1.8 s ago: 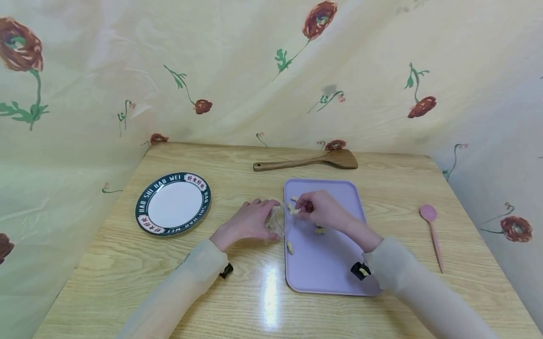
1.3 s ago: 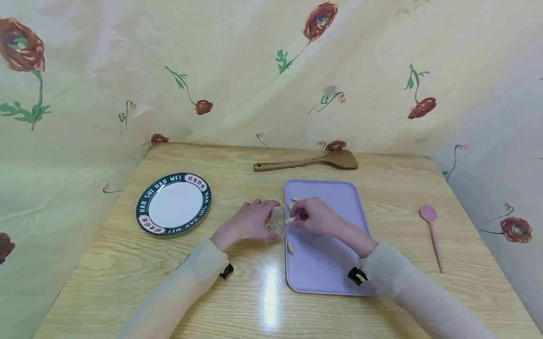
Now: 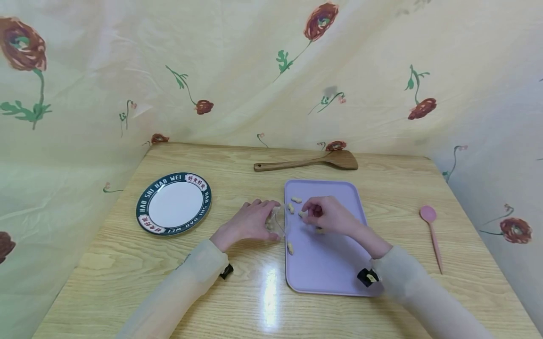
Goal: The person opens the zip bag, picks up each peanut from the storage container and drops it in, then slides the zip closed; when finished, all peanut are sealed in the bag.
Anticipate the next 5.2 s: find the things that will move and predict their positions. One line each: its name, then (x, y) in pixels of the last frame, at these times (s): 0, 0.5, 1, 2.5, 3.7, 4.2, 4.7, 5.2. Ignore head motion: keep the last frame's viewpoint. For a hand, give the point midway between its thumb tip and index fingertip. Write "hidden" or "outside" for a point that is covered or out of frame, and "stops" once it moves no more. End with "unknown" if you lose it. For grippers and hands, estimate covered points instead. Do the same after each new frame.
peanut in shell: hidden (319, 224) (319, 224) (302, 211) hidden hidden hidden hidden
right hand: (313, 217) (328, 217) (327, 224) (312, 211) (295, 220) (303, 218) (324, 224) (328, 233)

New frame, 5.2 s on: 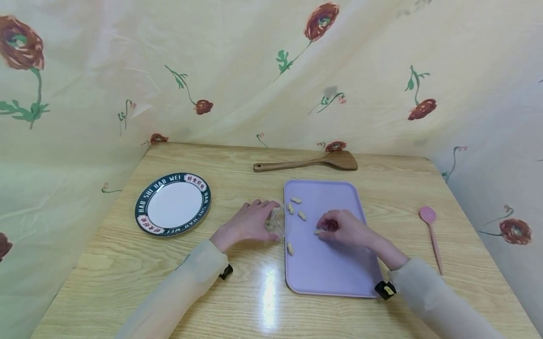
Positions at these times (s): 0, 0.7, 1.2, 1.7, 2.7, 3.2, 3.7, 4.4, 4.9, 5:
peanut in shell: (319, 232) (315, 231) (301, 220) (283, 224) hidden hidden hidden hidden hidden hidden
right hand: (328, 233) (325, 231) (310, 222) (295, 224) (295, 225) (298, 223) (306, 208) (308, 200) stops

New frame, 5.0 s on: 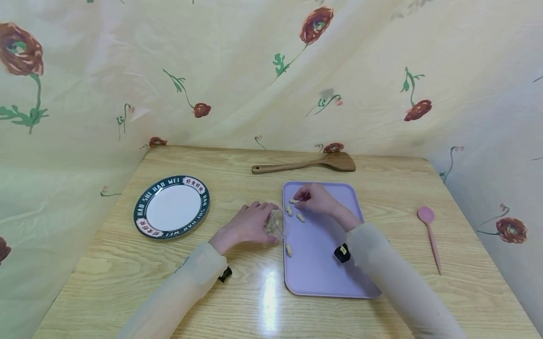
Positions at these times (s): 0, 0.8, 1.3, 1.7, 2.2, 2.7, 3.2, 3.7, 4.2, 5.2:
peanut in shell: (294, 202) (296, 205) (288, 219) (284, 225) hidden hidden hidden hidden hidden hidden
right hand: (304, 203) (306, 207) (298, 220) (295, 227) (294, 226) (295, 225) (305, 216) (312, 216) (309, 219) (310, 215)

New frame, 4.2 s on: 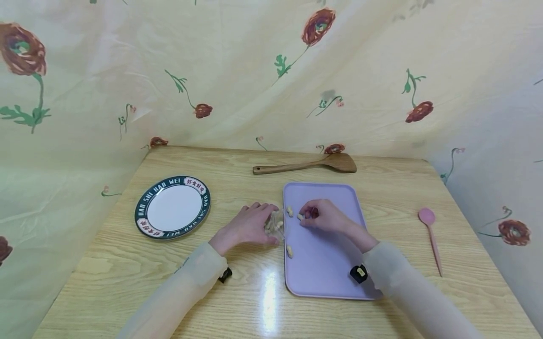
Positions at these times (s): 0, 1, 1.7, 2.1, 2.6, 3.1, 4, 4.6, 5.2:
peanut in shell: (301, 218) (302, 213) (284, 223) (281, 226) hidden hidden hidden hidden hidden
right hand: (310, 220) (311, 216) (295, 225) (292, 228) (291, 228) (293, 226) (303, 209) (298, 213) (297, 213)

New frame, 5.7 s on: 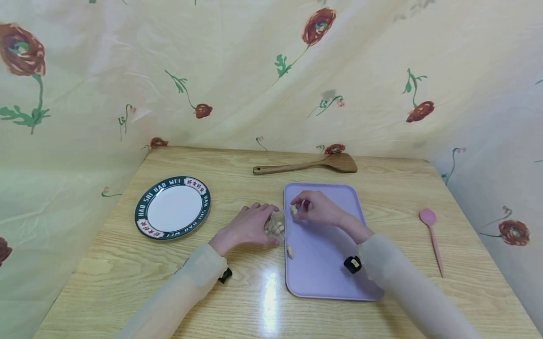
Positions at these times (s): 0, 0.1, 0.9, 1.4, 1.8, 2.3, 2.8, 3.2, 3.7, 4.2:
peanut in shell: (294, 211) (294, 211) (286, 223) hidden hidden hidden hidden hidden hidden hidden
right hand: (302, 212) (302, 212) (294, 227) (293, 228) (294, 227) (303, 228) (305, 244) (299, 253) (298, 253) (302, 247)

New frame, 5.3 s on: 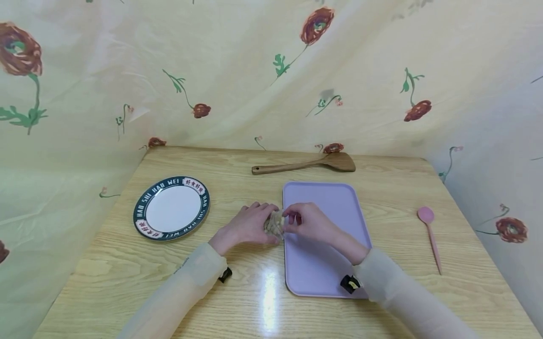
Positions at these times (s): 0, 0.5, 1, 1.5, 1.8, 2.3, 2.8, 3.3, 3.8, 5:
left hand: (288, 226) (288, 226) (288, 226) (289, 224) (289, 223) (290, 222) (287, 210) (281, 204) (280, 201) (276, 195)
right hand: (290, 224) (290, 225) (292, 226) (291, 228) (288, 233) (291, 232) (293, 225) (291, 212) (289, 202) (284, 195)

